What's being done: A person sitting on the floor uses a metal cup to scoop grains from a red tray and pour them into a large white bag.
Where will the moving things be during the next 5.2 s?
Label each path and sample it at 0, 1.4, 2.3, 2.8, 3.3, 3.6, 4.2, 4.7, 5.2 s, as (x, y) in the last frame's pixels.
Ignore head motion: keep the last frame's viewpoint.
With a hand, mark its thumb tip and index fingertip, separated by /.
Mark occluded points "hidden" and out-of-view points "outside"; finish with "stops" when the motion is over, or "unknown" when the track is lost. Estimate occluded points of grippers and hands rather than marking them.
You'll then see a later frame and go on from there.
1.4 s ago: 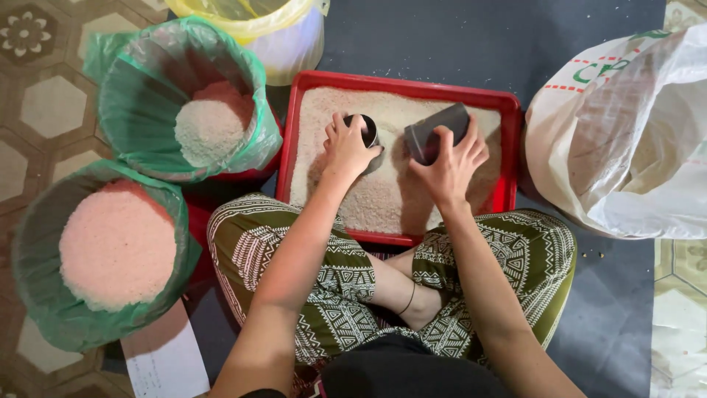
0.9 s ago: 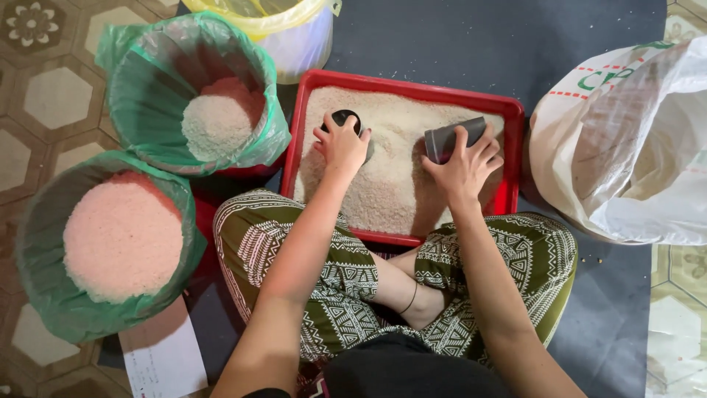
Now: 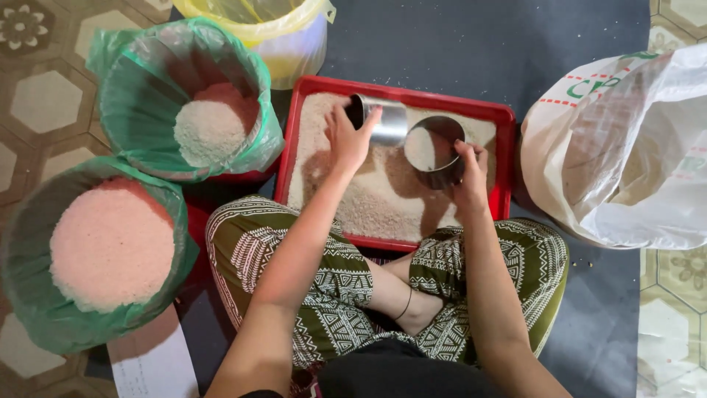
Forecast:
small shiny steel cup: (377, 121) (393, 144) stops
large dark metal cup: (436, 150) (443, 126) (437, 128) (435, 124) (432, 126) (468, 148) (445, 166) (440, 163) (469, 152)
left hand: (385, 105)/(344, 102) (397, 175)/(394, 116) (396, 175)/(395, 116) (384, 169)/(390, 112) (354, 166)/(350, 130) (347, 195)/(332, 160) (383, 199)/(342, 169) (425, 165)/(417, 154) (379, 188)/(364, 158)
right hand: (456, 137)/(465, 140) (410, 152)/(452, 136) (402, 157)/(442, 142) (402, 158)/(442, 141) (404, 163)/(436, 145) (434, 164)/(477, 146) (412, 173)/(454, 151) (427, 159)/(461, 153) (441, 159)/(493, 139)

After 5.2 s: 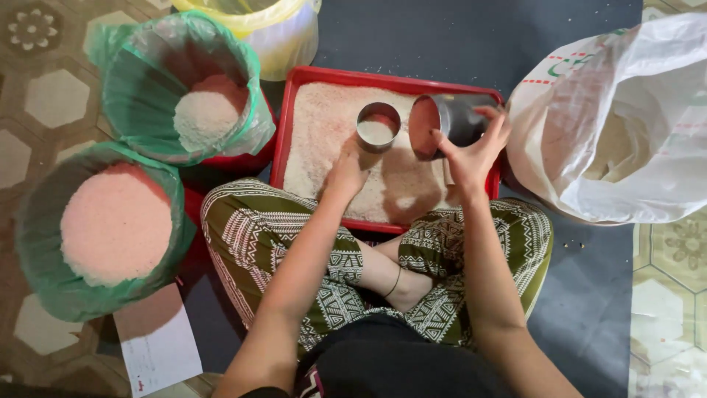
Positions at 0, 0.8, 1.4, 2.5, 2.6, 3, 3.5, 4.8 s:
large dark metal cup: (453, 125) (425, 108) (423, 107) (416, 117) (417, 118) (440, 116) (478, 101) (450, 147)
pale wooden stick: (449, 168) hidden hidden hidden hidden hidden hidden (375, 109)
left hand: (371, 167)/(356, 138) (368, 156)/(354, 133) (373, 151)/(357, 127) (374, 155)/(357, 123) (371, 154)/(354, 122) (380, 142)/(377, 127) (469, 178)/(460, 169) (370, 132)/(364, 116)
right hand: (426, 133)/(476, 110) (390, 140)/(436, 105) (391, 143)/(433, 107) (392, 156)/(422, 121) (392, 159)/(423, 122) (410, 150)/(441, 119) (433, 129)/(476, 101) (435, 143)/(473, 131)

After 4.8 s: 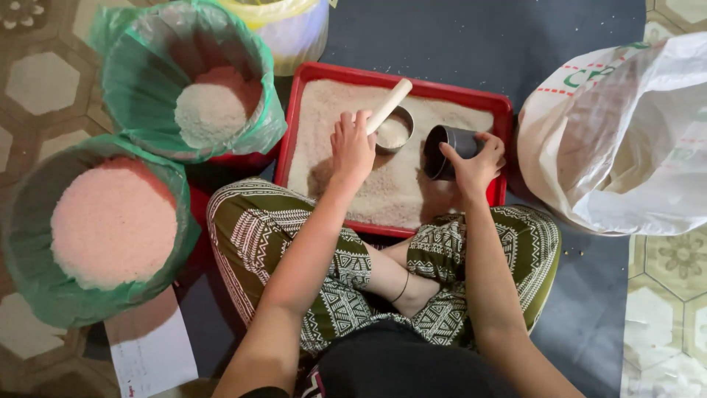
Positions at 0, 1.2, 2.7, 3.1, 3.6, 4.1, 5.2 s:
small shiny steel cup: (391, 130) (391, 130) (394, 117) (341, 89) (244, 70) (235, 70) (231, 72)
pale wooden stick: (384, 111) (396, 168) stops
left hand: (375, 134)/(370, 117) (368, 160)/(365, 156) (418, 141)/(379, 94) (371, 102)/(315, 61) (248, 78)/(214, 66) (225, 79)/(217, 76) (221, 79)/(220, 67)
right hand: (439, 147)/(477, 137) (441, 144)/(478, 136) (446, 144)/(481, 136) (450, 146)/(482, 134) stops

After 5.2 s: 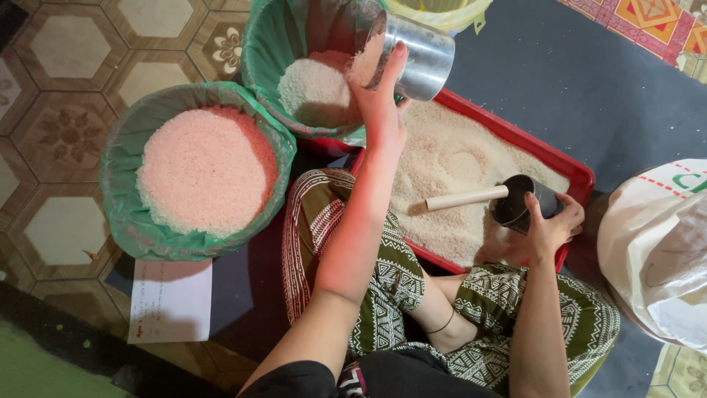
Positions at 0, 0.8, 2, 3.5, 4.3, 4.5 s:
left hand: (400, 58)/(377, 46) (398, 57)/(380, 42) (392, 55)/(374, 47) (385, 56)/(381, 46) (383, 58)/(370, 51) (380, 60)/(374, 45)

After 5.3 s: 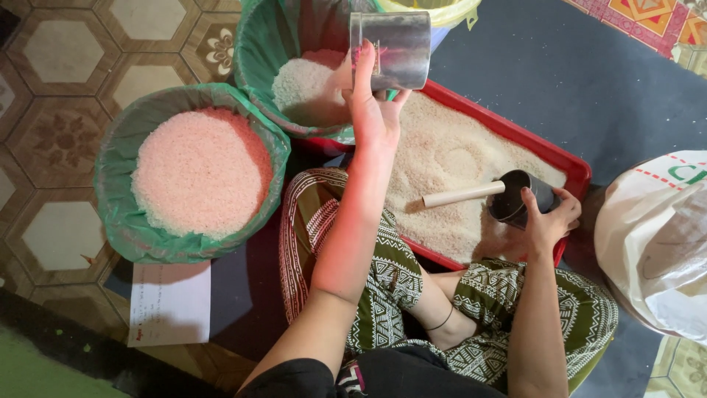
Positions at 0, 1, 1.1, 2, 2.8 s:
small shiny steel cup: (390, 51) (359, 45) (356, 46) (345, 40) (432, 60)
left hand: (369, 57)/(371, 58) (344, 58)/(344, 48) (338, 59)/(338, 51) (304, 54)/(335, 49) (425, 81)/(367, 59)
right hand: (526, 190)/(556, 190) (526, 191)/(556, 190) (526, 191)/(557, 190) (526, 190)/(556, 189) (519, 263)/(540, 253)

